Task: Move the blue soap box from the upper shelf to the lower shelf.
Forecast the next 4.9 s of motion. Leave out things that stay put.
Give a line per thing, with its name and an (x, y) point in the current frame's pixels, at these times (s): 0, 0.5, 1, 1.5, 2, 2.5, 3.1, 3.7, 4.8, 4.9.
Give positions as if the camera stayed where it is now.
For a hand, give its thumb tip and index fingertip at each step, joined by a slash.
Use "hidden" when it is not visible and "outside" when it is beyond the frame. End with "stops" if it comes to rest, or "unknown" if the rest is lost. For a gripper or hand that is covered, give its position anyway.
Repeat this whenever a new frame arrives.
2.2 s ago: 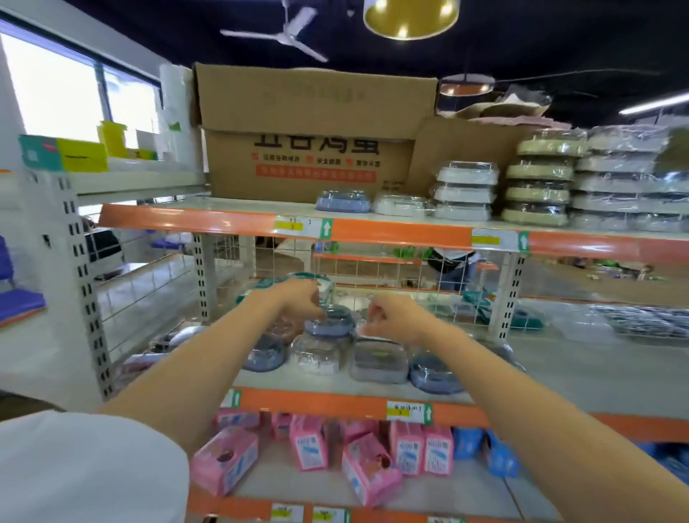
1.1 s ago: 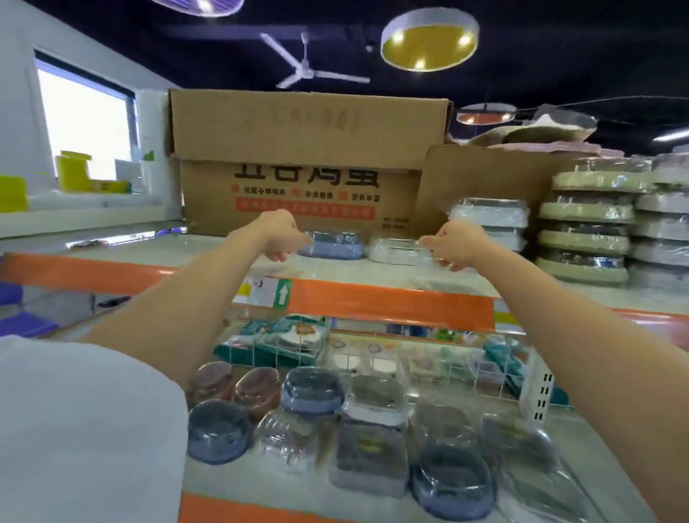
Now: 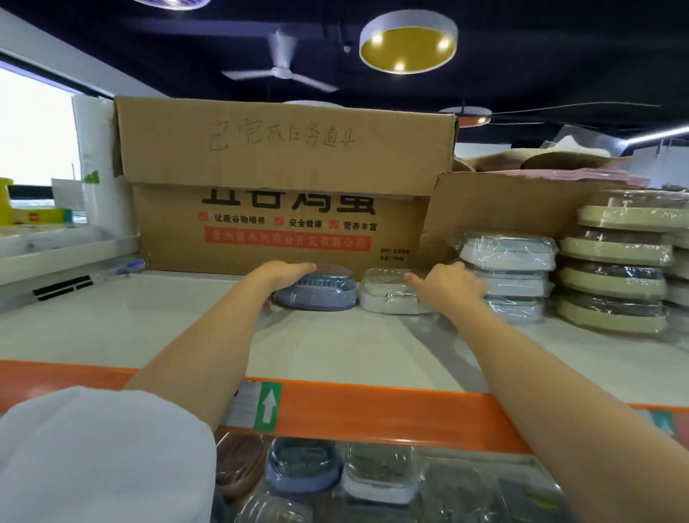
blue oval soap box: (317, 289) (308, 279) (303, 292) (271, 315) (176, 446) outside outside (288, 517) (302, 509) (302, 509)
white soap box with clear lid: (394, 291) (390, 281) (404, 299) (411, 315) (391, 433) outside outside outside outside outside
left hand: (316, 264)/(291, 280) (310, 259)/(269, 260) (300, 268)/(262, 273) (259, 286)/(242, 292) (166, 430)/(152, 444) outside outside (278, 522)/(264, 514) outside/(276, 490) outside/(285, 511)
right hand: (407, 272)/(437, 282) (395, 274)/(423, 273) (414, 290)/(430, 289) (427, 304)/(444, 297) (395, 466)/(404, 442) outside outside outside outside outside

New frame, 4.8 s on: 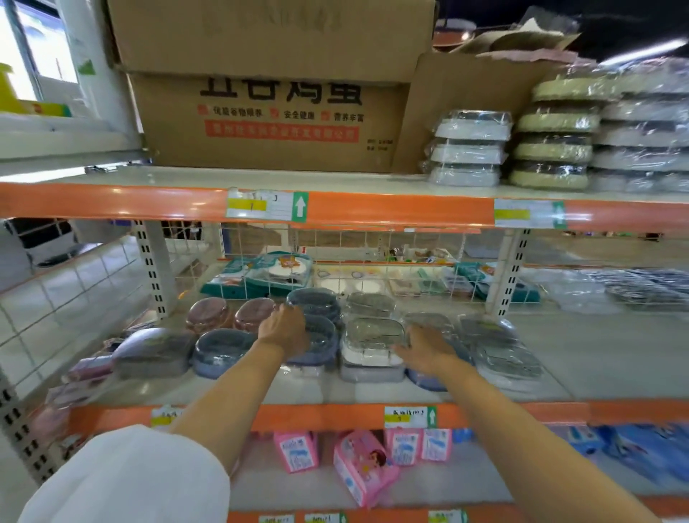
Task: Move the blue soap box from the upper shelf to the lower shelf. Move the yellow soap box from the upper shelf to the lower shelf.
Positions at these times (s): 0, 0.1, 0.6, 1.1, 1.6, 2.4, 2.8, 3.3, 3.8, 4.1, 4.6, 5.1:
white soap box with clear lid: (474, 125) (474, 125) (474, 125) (474, 125) (474, 125) (474, 125) (472, 127) (479, 103) (531, 111) (539, 118) (600, 169) (548, 319)
white soap box with clear lid: (467, 152) (467, 152) (467, 152) (467, 152) (467, 152) (467, 152) (468, 156) (480, 135) (520, 153) (557, 165) (597, 234) (590, 373)
left hand: (305, 332)/(296, 314) (316, 332)/(305, 323) (421, 339)/(399, 345) (516, 212)/(483, 202) (455, 151)/(431, 152) (455, 103)/(425, 128) (462, 107)/(441, 139) (466, 88)/(449, 122) (511, 96)/(493, 135) (524, 96)/(496, 133) (545, 148)/(540, 199) (505, 292)/(494, 323)
right hand: (393, 343)/(405, 345) (397, 345)/(409, 346) (482, 349)/(484, 340) (577, 228)/(567, 217) (539, 159)/(561, 172) (498, 115)/(500, 137) (495, 145)/(488, 146) (502, 126)/(498, 122) (554, 119)/(528, 133) (589, 141)/(576, 146) (637, 202)/(622, 198) (616, 343)/(598, 335)

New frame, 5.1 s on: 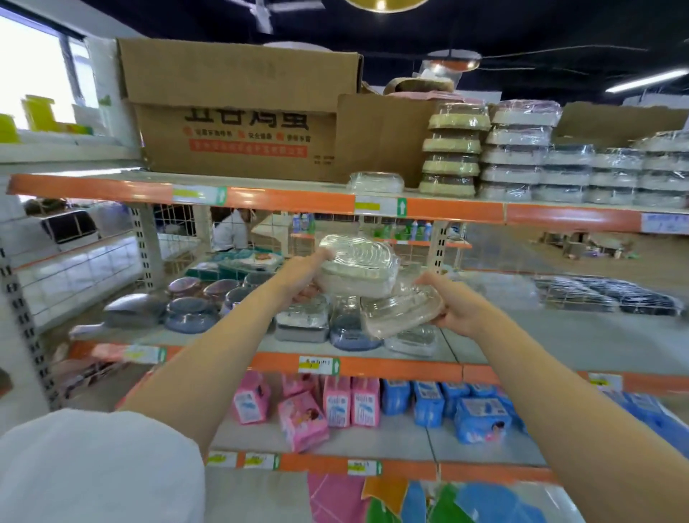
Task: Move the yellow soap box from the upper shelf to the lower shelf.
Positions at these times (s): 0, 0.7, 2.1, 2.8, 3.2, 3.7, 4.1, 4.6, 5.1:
white soap box with clear lid: (357, 265) (378, 319) (366, 294) stops
white soap box with clear lid: (402, 310) (437, 330) (413, 299) (407, 302) stops
left hand: (333, 248)/(331, 270) (368, 308)/(356, 316) (355, 285)/(343, 296) (355, 291)/(347, 288) (379, 314)/(366, 315) (412, 230)/(397, 231) (405, 171)/(391, 179) (418, 148)/(406, 156) (425, 119)/(411, 133)
right hand: (410, 286)/(411, 285) (443, 317)/(445, 325) (429, 286)/(429, 304) (417, 297)/(426, 300) (429, 315)/(434, 310) (450, 243)/(451, 236) (475, 181)/(481, 179) (489, 143)/(496, 159) (475, 118)/(491, 119)

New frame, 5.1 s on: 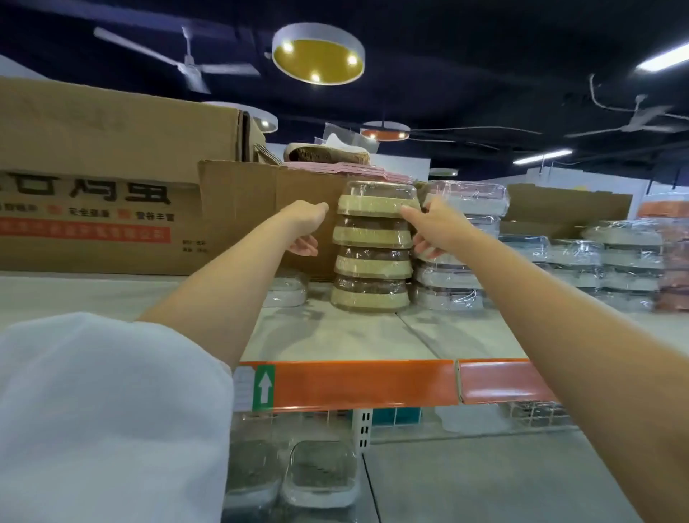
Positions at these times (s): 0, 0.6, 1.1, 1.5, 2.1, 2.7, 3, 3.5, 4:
yellow oval soap box: (378, 201) (376, 200) (372, 200) (369, 211) (415, 251) (454, 357) (444, 448) outside outside
yellow oval soap box: (372, 233) (372, 232) (364, 232) (347, 235) (316, 256) (304, 357) (281, 475) outside outside
left hand: (327, 202)/(313, 219) (340, 218)/(341, 246) (343, 217)/(342, 238) (336, 214)/(337, 234) (298, 233)/(301, 247) (297, 364)/(295, 341) outside/(275, 466) outside outside
right hand: (398, 206)/(420, 206) (399, 172)/(414, 204) (381, 192)/(390, 201) (384, 204)/(391, 207) (439, 244)/(428, 244) (503, 352)/(466, 354) (519, 445)/(481, 489) outside (360, 511)/outside

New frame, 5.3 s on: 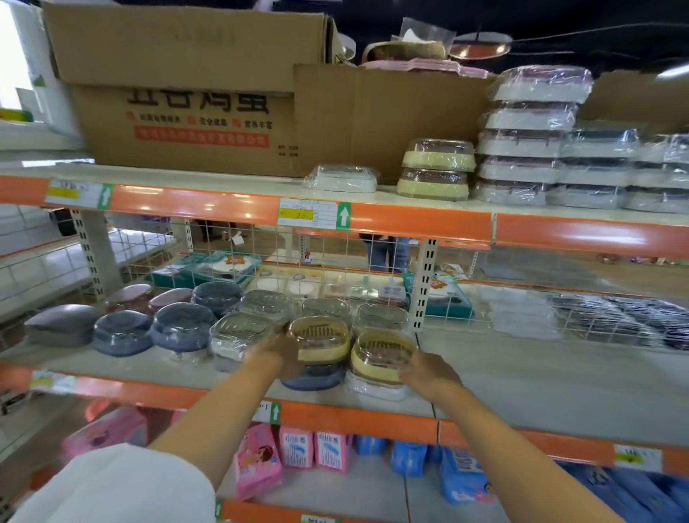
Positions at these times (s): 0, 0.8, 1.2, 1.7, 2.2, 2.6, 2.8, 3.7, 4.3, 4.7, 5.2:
white soap box with clear lid: (342, 179) (342, 179) (342, 179) (342, 179) (342, 179) (342, 179) (344, 179) (346, 179) (355, 173) (365, 168) (385, 174)
yellow oval soap box: (439, 155) (439, 155) (439, 155) (439, 155) (439, 155) (439, 155) (424, 157) (423, 157) (428, 156) (446, 165) (499, 178)
left hand: (299, 363)/(290, 351) (374, 292)/(355, 290) (359, 187)/(338, 195) (328, 166)/(316, 175) (330, 148)/(314, 153) (337, 156)/(314, 167) (338, 160)/(314, 175) (341, 164)/(317, 184) (360, 159)/(334, 172) (369, 153)/(349, 165) (384, 154)/(357, 177)
right hand: (403, 371)/(409, 371) (419, 331)/(434, 322) (463, 206)/(476, 209) (447, 171)/(471, 187) (454, 137)/(467, 151) (438, 136)/(457, 161) (439, 128)/(456, 157) (440, 134)/(455, 155) (437, 143)/(449, 162) (455, 145)/(456, 161) (522, 163)/(505, 166)

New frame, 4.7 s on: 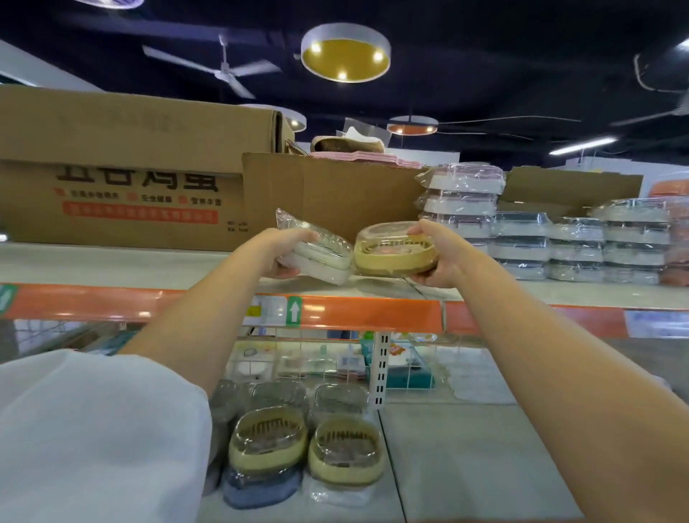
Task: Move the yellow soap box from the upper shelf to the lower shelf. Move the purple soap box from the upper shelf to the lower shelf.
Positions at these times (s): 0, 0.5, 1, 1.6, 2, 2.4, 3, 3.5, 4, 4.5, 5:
white soap box with clear lid: (318, 253) (336, 271) (367, 375) (417, 440) (439, 437) (448, 436) (423, 436) (420, 434) (419, 434) (419, 434) hidden
yellow oval soap box: (395, 250) (448, 276) (507, 397) (545, 480) (530, 446) (521, 438) (492, 429) (494, 427) (498, 437) stops
left hand: (321, 239)/(301, 248) (335, 252)/(309, 271) (363, 370)/(346, 382) (422, 433)/(395, 438) (444, 427)/(427, 435) (456, 429)/(447, 444) (420, 426)/(406, 432) (413, 434)/(401, 437) (411, 439)/(400, 437) (403, 496)/(392, 477) (304, 458)/(283, 456)
right hand: (402, 234)/(404, 245) (464, 262)/(449, 261) (527, 388)/(506, 378) (546, 460)/(549, 462) (533, 432)/(533, 431) (519, 427)/(518, 431) (491, 423)/(490, 436) (491, 421)/(497, 439) (496, 436)/(508, 439) (469, 511)/(474, 499) (345, 490)/(358, 473)

